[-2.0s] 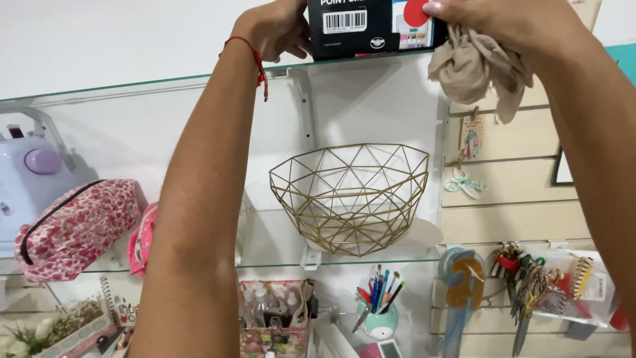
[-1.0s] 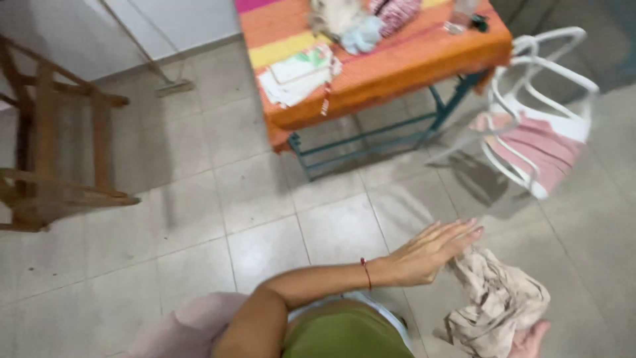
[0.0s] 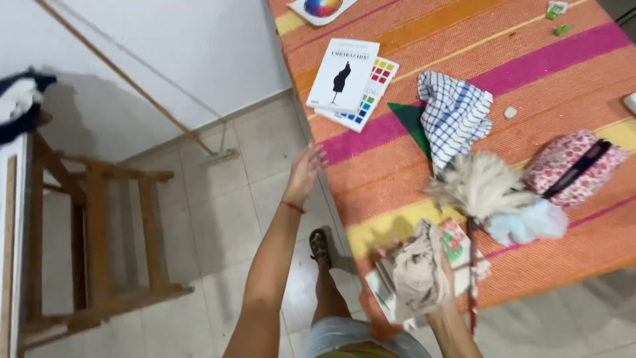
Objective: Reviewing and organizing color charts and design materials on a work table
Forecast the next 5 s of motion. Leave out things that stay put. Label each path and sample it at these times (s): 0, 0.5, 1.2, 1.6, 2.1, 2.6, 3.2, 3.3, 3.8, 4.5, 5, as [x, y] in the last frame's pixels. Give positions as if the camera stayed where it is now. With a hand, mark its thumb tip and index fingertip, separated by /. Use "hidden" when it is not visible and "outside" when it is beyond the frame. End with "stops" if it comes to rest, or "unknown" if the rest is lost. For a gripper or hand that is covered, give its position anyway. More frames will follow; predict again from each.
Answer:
beige cleaning cloth: [420, 271] [389, 276] [382, 252] [391, 178] [392, 163] [347, 163] [374, 224] [376, 240] [401, 190] [333, 154] [329, 127]
white book with mannequin cover: [343, 75] [344, 71] [358, 156] [356, 169] [366, 177] [369, 186] [378, 190] [389, 194] [365, 181] [375, 190] [375, 190]
left hand: [312, 146]/[315, 146] [319, 92]/[315, 94] [318, 125]/[327, 118] [325, 141]/[337, 120] [315, 160]/[335, 133] [324, 155]/[340, 138] [353, 154]/[361, 148] [349, 155]/[355, 153] [321, 168]/[330, 172] [321, 120]/[329, 124] [359, 58]/[352, 53]
right hand: [461, 238]/[441, 227] [405, 287]/[418, 276] [384, 255]/[405, 246] [376, 186]/[399, 174] [379, 159]/[378, 165] [341, 175]/[354, 162] [374, 230]/[394, 226] [377, 239]/[398, 241] [393, 200]/[413, 188] [328, 169]/[333, 149] [332, 125]/[347, 119]

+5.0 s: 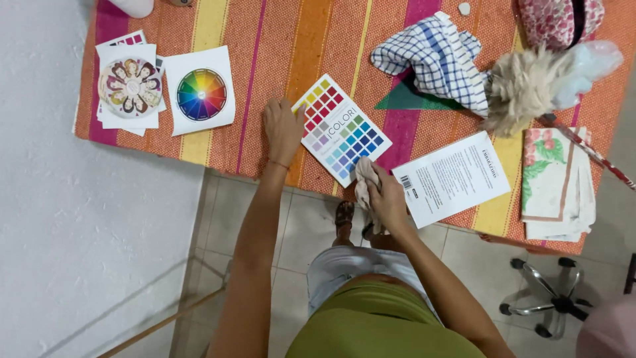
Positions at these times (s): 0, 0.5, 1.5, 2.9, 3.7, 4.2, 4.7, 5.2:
beige cleaning cloth: [367, 185] [369, 136] [355, 128] [387, 170] [301, 113] [283, 147] [307, 194] [345, 189]
color swatch book: [340, 129] [333, 146] [334, 130] [333, 138] [332, 136] [331, 137] [341, 147] [330, 15]
left hand: [306, 107]/[289, 108] [313, 177]/[270, 140] [296, 161]/[270, 128] [310, 116]/[322, 104] [292, 169]/[273, 127] [288, 173]/[265, 124] [305, 139]/[299, 132] [297, 46]/[318, 32]
right hand: [368, 181]/[370, 161] [372, 135]/[374, 107] [358, 108]/[371, 130] [385, 180]/[401, 154] [301, 127]/[301, 108] [292, 154]/[284, 136] [308, 213]/[303, 190] [353, 202]/[349, 177]

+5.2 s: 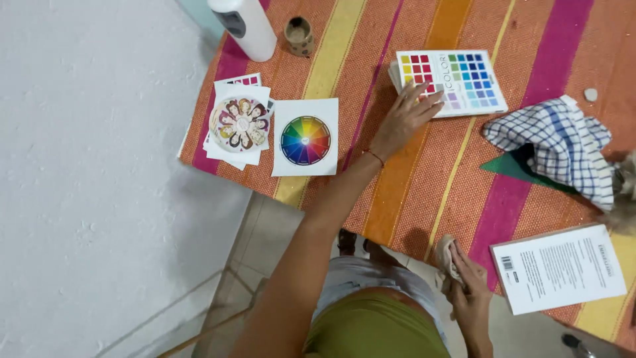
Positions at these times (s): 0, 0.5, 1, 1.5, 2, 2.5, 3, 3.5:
beige cleaning cloth: [447, 261] [461, 228] [379, 159] [319, 167] [385, 163] [435, 211] [388, 161] [371, 132]
color swatch book: [450, 83] [436, 99] stops
square color wheel card: [305, 139] [316, 146] [354, 169] [354, 168] [353, 177] [365, 187] [360, 170] [358, 175]
left hand: [414, 110]/[443, 103] [334, 185]/[340, 180] [324, 193]/[325, 177] [326, 194]/[306, 154] [329, 191]/[307, 154] [373, 176]/[362, 140] [330, 174]/[321, 153] [345, 183]/[325, 143]
right hand: [454, 275]/[454, 250] [469, 241]/[469, 219] [380, 176]/[380, 153] [323, 175]/[311, 157] [380, 175]/[388, 156] [432, 220]/[449, 201] [382, 177]/[393, 158] [368, 143]/[372, 124]

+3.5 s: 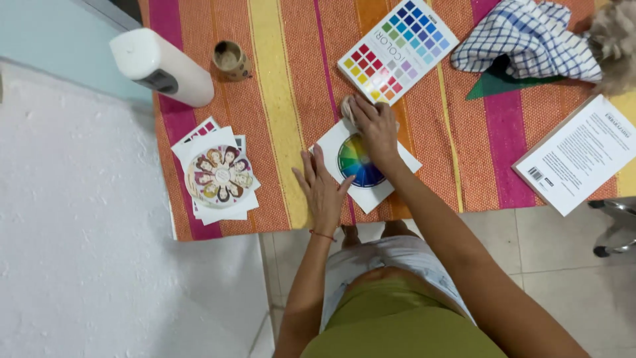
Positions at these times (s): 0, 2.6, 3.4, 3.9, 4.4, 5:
beige cleaning cloth: [351, 112] [386, 218] [329, 171] [353, 165] [343, 134] [363, 152]
square color wheel card: [364, 160] [311, 85] stops
round hairstyle and color wheel disc: [220, 176] [297, 156] [351, 163] [340, 160] [337, 162] [345, 167]
left hand: [355, 174]/[317, 146] [285, 160]/[293, 150] [342, 215]/[341, 198] [338, 214]/[342, 192] stops
right hand: [354, 124]/[349, 104] [396, 233]/[390, 215] [338, 181]/[328, 166] [361, 173]/[351, 158] [346, 145]/[334, 135] [364, 163]/[363, 142]

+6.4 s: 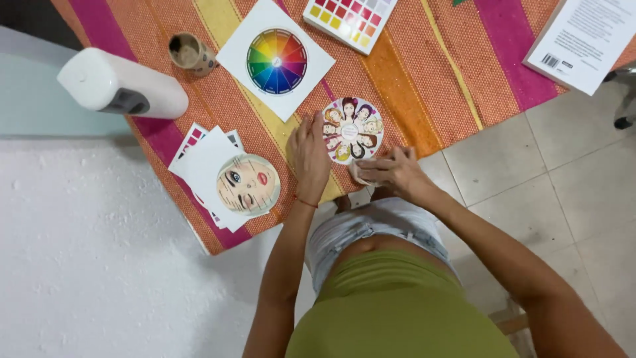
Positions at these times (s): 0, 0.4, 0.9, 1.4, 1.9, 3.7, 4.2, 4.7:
beige cleaning cloth: [363, 173] [415, 173] [400, 135] [349, 116] [378, 131] [378, 170] [383, 108] [372, 105]
round hairstyle and color wheel disc: [350, 130] [352, 138] [345, 133] [343, 131] [346, 130] [341, 15] stops
round makeup face disc: [248, 184] [248, 184] [248, 184] [248, 184] [248, 184] hidden hidden [368, 138]
left hand: [322, 143]/[321, 116] [340, 128]/[324, 117] [349, 177]/[341, 155] [347, 175]/[338, 155] [332, 159]/[329, 144] unknown
right hand: [373, 184]/[358, 177] [422, 171]/[421, 156] [405, 140]/[398, 118] [354, 130]/[336, 117] [383, 136]/[368, 133] [391, 173]/[377, 161] [378, 123]/[380, 99] [378, 111]/[369, 93]

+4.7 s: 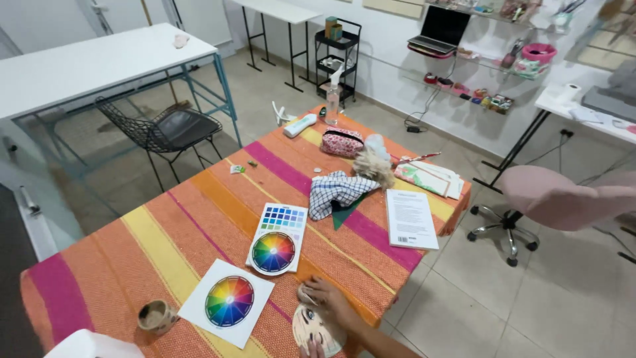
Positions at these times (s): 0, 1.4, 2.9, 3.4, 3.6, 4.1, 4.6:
beige cleaning cloth: [307, 295] [329, 338] [337, 321] [285, 333] [298, 321] [282, 331] [280, 325]
round makeup face disc: [319, 329] [315, 318] [305, 320] stops
left hand: [344, 352]/[327, 334] outside/[313, 338] outside/[301, 353] outside/[302, 356] outside/[301, 353] outside/[305, 354] outside/[301, 355]
right hand: [313, 298]/[302, 288] [339, 347]/[328, 334] [346, 318]/[332, 286] [293, 336]/[276, 324] [317, 321]/[300, 305] [294, 329]/[275, 326] [290, 328]/[271, 317]

